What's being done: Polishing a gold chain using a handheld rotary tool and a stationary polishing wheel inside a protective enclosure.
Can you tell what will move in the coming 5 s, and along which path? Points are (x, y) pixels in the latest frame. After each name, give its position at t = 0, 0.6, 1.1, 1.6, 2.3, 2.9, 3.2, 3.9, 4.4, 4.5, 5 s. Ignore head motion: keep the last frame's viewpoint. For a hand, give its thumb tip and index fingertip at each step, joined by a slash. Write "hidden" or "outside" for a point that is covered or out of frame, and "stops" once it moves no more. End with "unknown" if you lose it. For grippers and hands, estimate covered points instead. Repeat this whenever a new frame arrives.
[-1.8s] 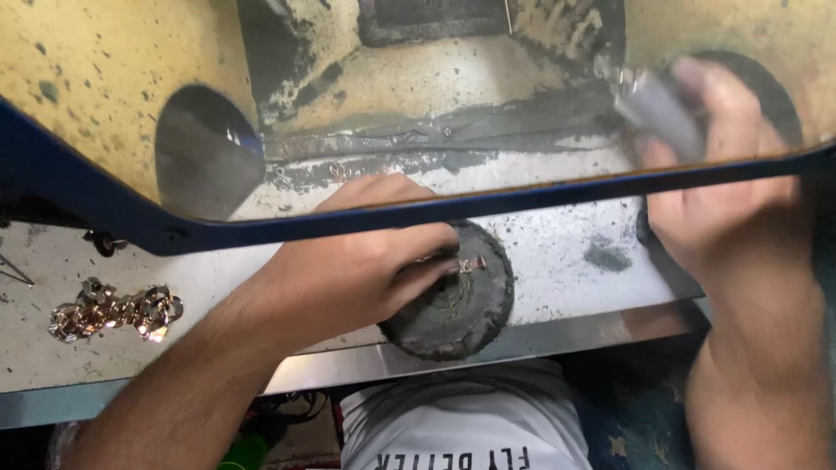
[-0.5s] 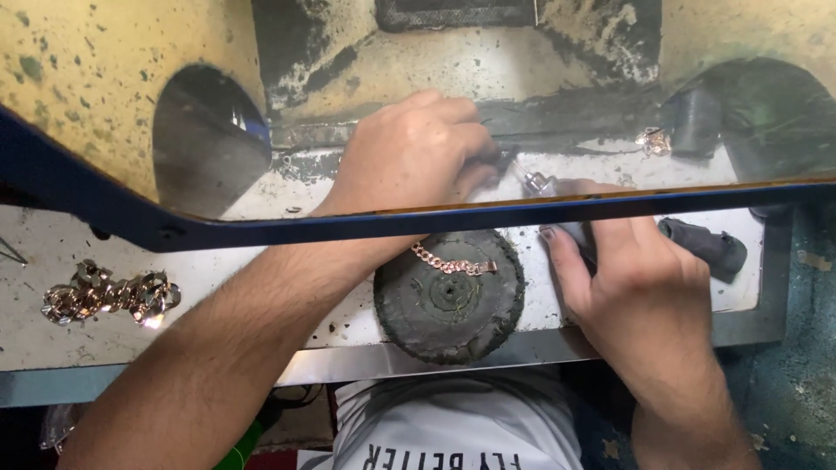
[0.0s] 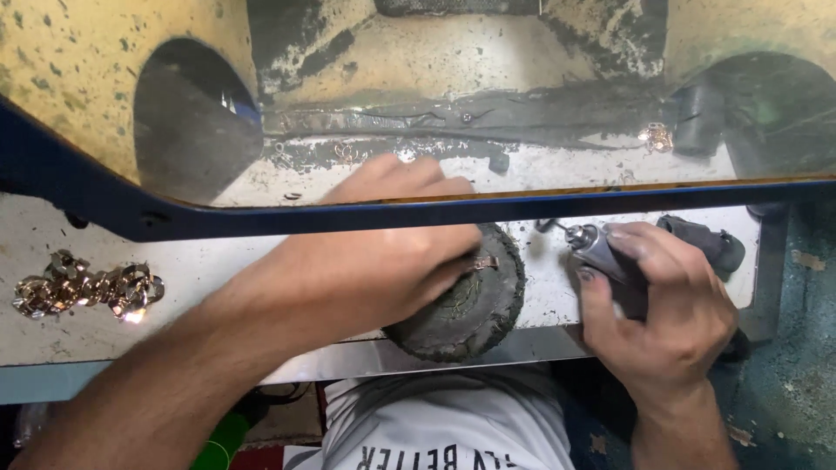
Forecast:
handheld rotary tool: (609, 265) (578, 281) (572, 281) (578, 279) (589, 295) (587, 276) (542, 263) (633, 282) (614, 270) (605, 264) (621, 271)
small gold chain: (481, 264) hidden hidden hidden hidden (486, 263) (469, 252) (496, 258) (492, 244) (491, 245) (549, 281)
left hand: (468, 252)/(435, 262) (465, 263)/(444, 272) (474, 261)/(450, 268) (477, 269)/(464, 263) (480, 264)/(455, 266) (468, 263)/(462, 253) (454, 259)/(432, 246) (548, 289)/(558, 279) (563, 259)/(534, 262) (538, 265)/(537, 256) (538, 295)/(564, 284)
right hand: (605, 264)/(627, 241) (542, 298)/(567, 257) (542, 297)/(565, 262) (548, 292)/(569, 260) (556, 312)/(587, 272) (539, 290)/(573, 218) (513, 283)/(520, 205) (575, 286)/(642, 220) (563, 283)/(607, 214) (554, 281)/(598, 215) (566, 289)/(617, 218)

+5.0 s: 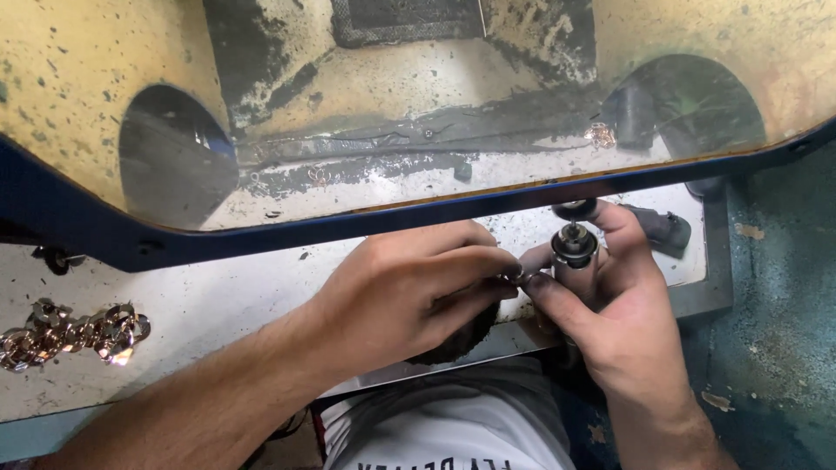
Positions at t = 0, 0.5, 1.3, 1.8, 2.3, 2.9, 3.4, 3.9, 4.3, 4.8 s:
handheld rotary tool: (576, 261) (564, 277) (580, 280) (559, 291) (545, 283) (538, 274) (542, 276) (550, 275) (561, 272) (542, 272)
left hand: (500, 290)/(520, 277) (493, 284)/(513, 276) (432, 275)/(443, 278) (460, 259)/(437, 262) (465, 256)/(435, 259) (449, 229)/(438, 236) (451, 234)/(433, 244) (444, 253)/(448, 260) (452, 252)/(455, 265) (449, 240)/(440, 256)
right hand: (530, 284)/(567, 215) (522, 298)/(548, 233) (551, 286)/(594, 247) (527, 299)/(549, 266) (519, 296)/(536, 263) (511, 296)/(529, 251) (513, 294)/(530, 250) (522, 289)/(542, 250) (528, 291)/(554, 247) (513, 291)/(530, 252)

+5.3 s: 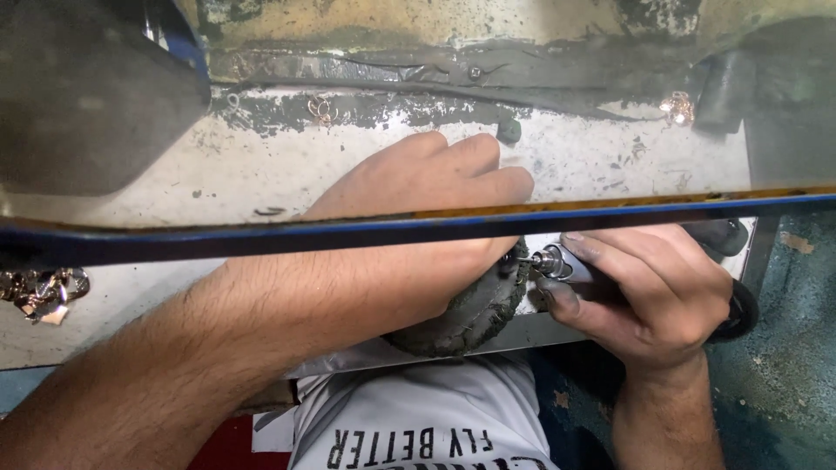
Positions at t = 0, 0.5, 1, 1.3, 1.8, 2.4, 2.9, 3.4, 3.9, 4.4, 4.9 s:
handheld rotary tool: (585, 270) (589, 271) (593, 275) (646, 264) (656, 264) (622, 303) (625, 301) (602, 285) (622, 266) (584, 277) (598, 279)
small gold chain: hidden hidden hidden (504, 240) hidden hidden (528, 277) hidden hidden hidden hidden
left hand: (458, 217)/(469, 251) (462, 212)/(486, 231) (454, 214)/(472, 242) (506, 253)/(517, 226) (474, 237)/(454, 253) (524, 297)/(519, 289) (542, 314)/(581, 294) (510, 289)/(486, 298) (455, 217)/(443, 275) (487, 266)/(456, 267) (485, 265)/(450, 259)
right hand: (548, 288)/(576, 244) (548, 287)/(574, 239) (554, 290)/(582, 243) (602, 274)/(652, 230) (594, 241)/(642, 223) (550, 299)/(588, 250) (571, 302)/(649, 243) (554, 288)/(636, 238) (614, 270)/(633, 246) (551, 292)/(579, 250) (568, 296)/(597, 252)

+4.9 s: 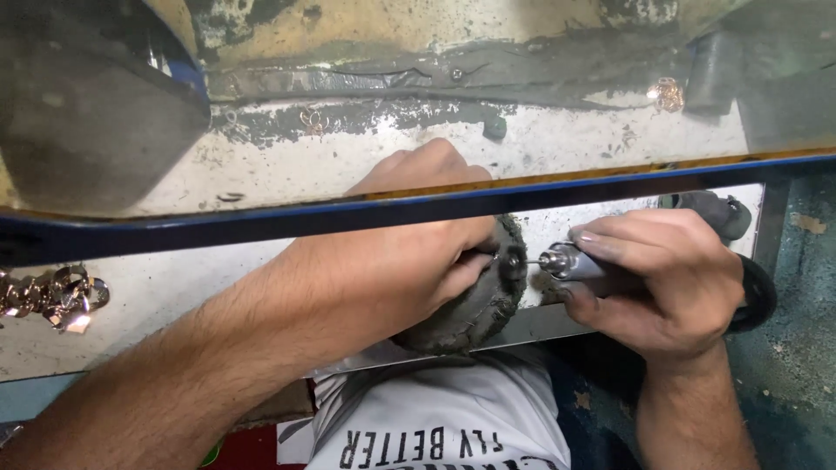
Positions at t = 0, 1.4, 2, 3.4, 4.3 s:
handheld rotary tool: (590, 268) (615, 256) (580, 253) (590, 243) (564, 243)
small gold chain: hidden hidden (509, 223) (513, 267) hidden
left hand: (478, 260)/(442, 255) (446, 249)/(430, 259) (464, 236)/(451, 243) (533, 294)/(558, 269) (492, 267)/(482, 273)
right hand: (561, 287)/(588, 241) (557, 263)/(601, 204) (533, 266)/(544, 207) (541, 266)/(588, 202) (528, 264)/(563, 198)

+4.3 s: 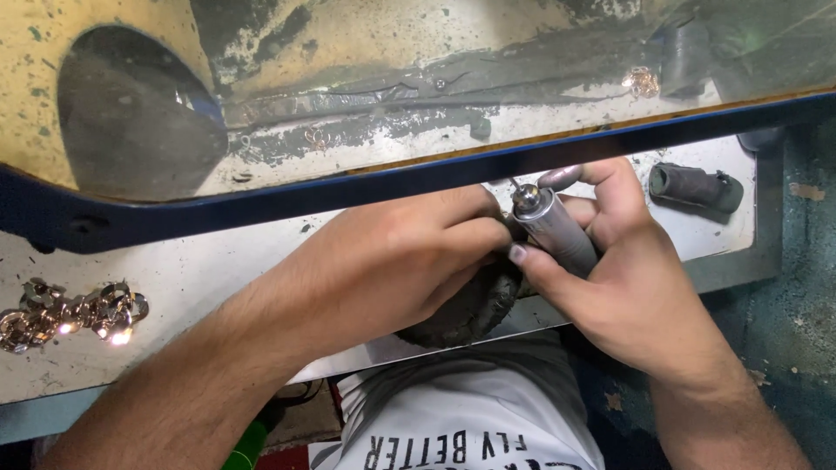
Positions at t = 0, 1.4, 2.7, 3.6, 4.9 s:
handheld rotary tool: (554, 230) (569, 256) (570, 249) (648, 226) (627, 258)
small gold chain: hidden hidden hidden (457, 229) (508, 248)
left hand: (483, 254)/(473, 260) (467, 243)/(450, 236) (464, 246)/(452, 239) (479, 240)/(487, 222) (504, 266)/(523, 262)
right hand: (522, 253)/(548, 188) (541, 274)/(566, 233) (543, 268)/(559, 232) (601, 250)/(667, 205) (559, 272)/(589, 212)

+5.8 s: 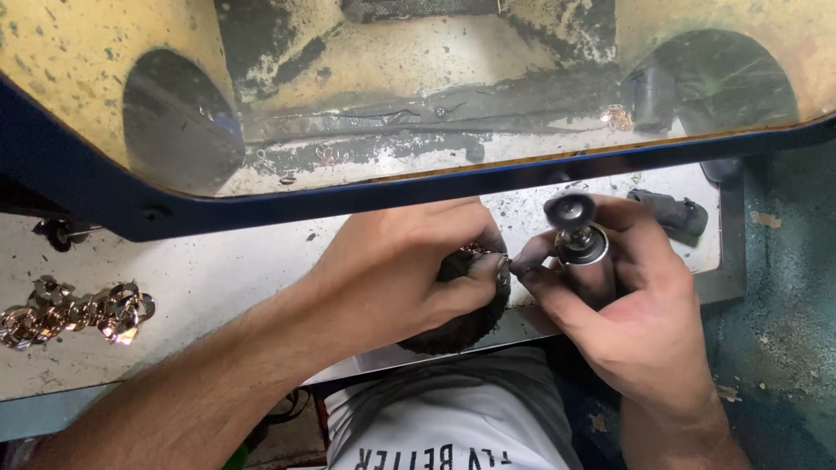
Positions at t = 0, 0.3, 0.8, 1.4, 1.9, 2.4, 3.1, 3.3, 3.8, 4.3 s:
handheld rotary tool: (588, 264) (587, 255) (576, 253) (575, 254) (576, 252) (569, 254) (559, 238) (583, 240) (578, 235) (577, 215)
small gold chain: (483, 252) (483, 259) (485, 262) (492, 268) (510, 269) (517, 274) hidden hidden hidden (470, 253)
left hand: (490, 271)/(482, 266) (493, 274)/(478, 270) (495, 289)/(517, 268) (489, 288)/(489, 280) (499, 280)/(512, 276) (508, 281)/(523, 268) (439, 271)/(421, 282) (414, 270)/(415, 283) (465, 246)/(445, 260) (478, 226)/(454, 234)
right hand: (530, 275)/(573, 213) (527, 269)/(576, 209) (530, 276)/(571, 203) (526, 277)/(579, 211) (528, 272)/(585, 207) (530, 280)/(579, 208) (526, 253)/(582, 207) (550, 251)/(611, 212) (554, 243)/(586, 211) (541, 203)/(573, 193)

